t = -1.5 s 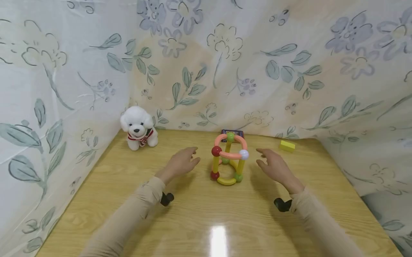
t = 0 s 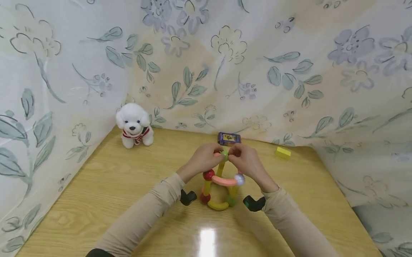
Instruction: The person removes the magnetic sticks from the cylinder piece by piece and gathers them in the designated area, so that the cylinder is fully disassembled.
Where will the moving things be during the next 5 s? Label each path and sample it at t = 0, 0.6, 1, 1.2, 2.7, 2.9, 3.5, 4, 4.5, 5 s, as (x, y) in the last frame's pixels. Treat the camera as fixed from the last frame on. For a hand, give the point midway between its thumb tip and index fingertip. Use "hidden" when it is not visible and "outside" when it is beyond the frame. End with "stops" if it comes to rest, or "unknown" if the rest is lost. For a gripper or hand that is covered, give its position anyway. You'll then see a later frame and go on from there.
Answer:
magnetic stick-and-ball cylinder frame: (221, 190) (219, 189) (222, 190) (221, 190) (222, 184) (220, 184) (217, 182) (222, 183) (216, 182) (216, 181)
pink curved magnetic stick: (241, 167) (245, 173) (243, 174) (243, 174) (230, 179) (232, 180) (270, 183) (273, 180) stops
pink curved magnetic stick: hidden hidden (211, 158) (211, 157) (231, 150) (230, 150) (229, 151) (231, 150) (236, 171) (234, 173)
pink curved magnetic stick: (224, 181) (222, 181) (222, 180) (222, 181) (213, 157) (212, 157) (209, 159) (211, 162) (221, 150) (223, 150)
green magnetic ball: (225, 154) (222, 154) (224, 155) (223, 154) (242, 162) (241, 162) (238, 162) (241, 163) (224, 181) (220, 179)
red magnetic ball: (209, 174) (206, 174) (208, 173) (207, 174) (217, 152) (216, 151) (213, 152) (215, 152) (235, 159) (235, 160)
yellow straight magnetic stick: (221, 168) (219, 168) (221, 167) (221, 167) hidden hidden (231, 173) (236, 174) (219, 190) (216, 189)
yellow straight magnetic stick: (207, 188) (205, 187) (207, 187) (208, 186) hidden hidden hidden hidden (229, 169) (229, 169)
left hand: (226, 154) (222, 151) (207, 184) (211, 191) (222, 176) (220, 177) (214, 174) (219, 191) (206, 174) (208, 176)
right hand: (231, 156) (240, 166) (244, 167) (236, 170) (226, 181) (231, 182) (268, 173) (235, 180) (220, 196) (240, 183)

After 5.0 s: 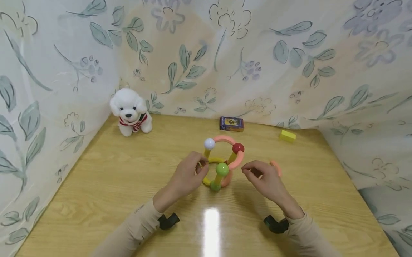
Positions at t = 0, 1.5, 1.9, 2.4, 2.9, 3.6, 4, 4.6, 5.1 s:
pink curved magnetic stick: (237, 161) (232, 163) (231, 160) (227, 158) (230, 156) (229, 167) (228, 172) (225, 167) (229, 171)
green magnetic ball: (222, 169) (219, 168) (215, 164) (210, 159) hidden hidden hidden (217, 156) (222, 162)
left hand: (209, 165) (227, 171) (222, 166) (222, 158) (235, 160) (231, 168) (232, 169) (216, 157) (226, 164)
right hand: (243, 173) (238, 161) (239, 154) (238, 154) (238, 153) (245, 166) (232, 178) (232, 180) (229, 173)

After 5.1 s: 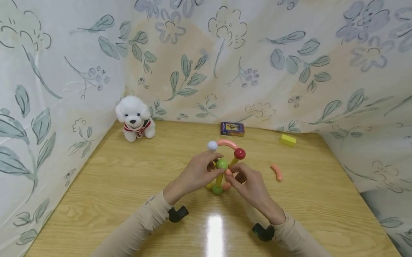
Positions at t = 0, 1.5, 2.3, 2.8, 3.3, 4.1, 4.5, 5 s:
pink curved magnetic stick: (229, 173) (280, 173) stops
green magnetic ball: (221, 165) (218, 165) (221, 167) (206, 140) (200, 141) (201, 147) stops
yellow straight magnetic stick: (219, 180) (216, 180) (222, 177) (225, 176) (230, 178) (221, 179) (217, 176) (291, 165)
left hand: (225, 166) (223, 166) (226, 169) (209, 143) (202, 142) (209, 158) stops
right hand: (229, 175) (275, 158) (218, 179) (221, 182) (224, 185) (218, 188) (216, 185) (295, 168)

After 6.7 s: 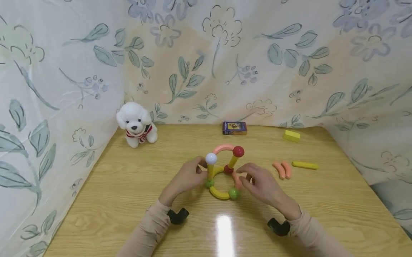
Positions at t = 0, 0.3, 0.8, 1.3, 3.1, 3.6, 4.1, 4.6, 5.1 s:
pink curved magnetic stick: (223, 148) (226, 148) (218, 147) hidden (217, 158) stops
green magnetic ball: (204, 148) (204, 148) (204, 148) (204, 148) hidden (189, 155) (189, 158) (202, 150) (216, 147)
red magnetic ball: (238, 151) (238, 152) (239, 150) (236, 149) (237, 147) (237, 146) (249, 144) (241, 148) (241, 148)
left hand: (209, 167) (221, 147) (220, 147) (221, 157) unknown
right hand: (241, 176) (236, 149) (235, 149) (231, 149) (233, 148) (234, 145) (250, 144) (251, 146) (231, 161)

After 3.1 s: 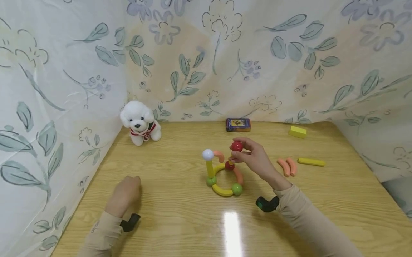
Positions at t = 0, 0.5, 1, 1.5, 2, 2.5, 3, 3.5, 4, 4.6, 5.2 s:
green magnetic ball: hidden (188, 155) (187, 158) (201, 148) (217, 146) (267, 128) stops
red magnetic ball: (237, 146) (238, 145) (252, 142) (235, 166) stops
yellow straight magnetic stick: (232, 159) (233, 157) (234, 160) (234, 160) (234, 159) (232, 158) (231, 156) (228, 158) (229, 158) (229, 153) (299, 163)
right hand: (235, 147) (236, 144) (253, 141) (254, 143) (233, 159) (230, 162) (228, 163) (225, 163) (227, 163) (227, 160) (305, 163)

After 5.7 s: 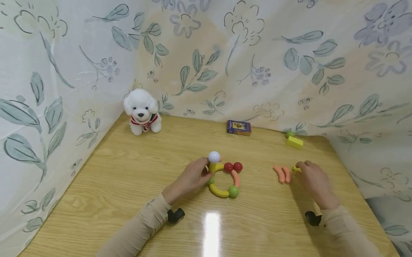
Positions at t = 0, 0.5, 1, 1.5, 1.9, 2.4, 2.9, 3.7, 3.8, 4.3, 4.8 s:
pink curved magnetic stick: hidden hidden (221, 172) (227, 169) (272, 168) (272, 174) (269, 172) (225, 157) (226, 157) (226, 158) (236, 170)
yellow straight magnetic stick: (298, 170) (310, 176) stops
left hand: (213, 171) (215, 172) (215, 172) (215, 172) (214, 172) (214, 173) (214, 173) (214, 173) (215, 173) (217, 174) (228, 184)
right hand: (297, 170) (220, 162) (220, 164) (227, 161) (270, 157) (271, 164) (266, 161) (225, 159) (227, 159) (234, 193) (241, 178)

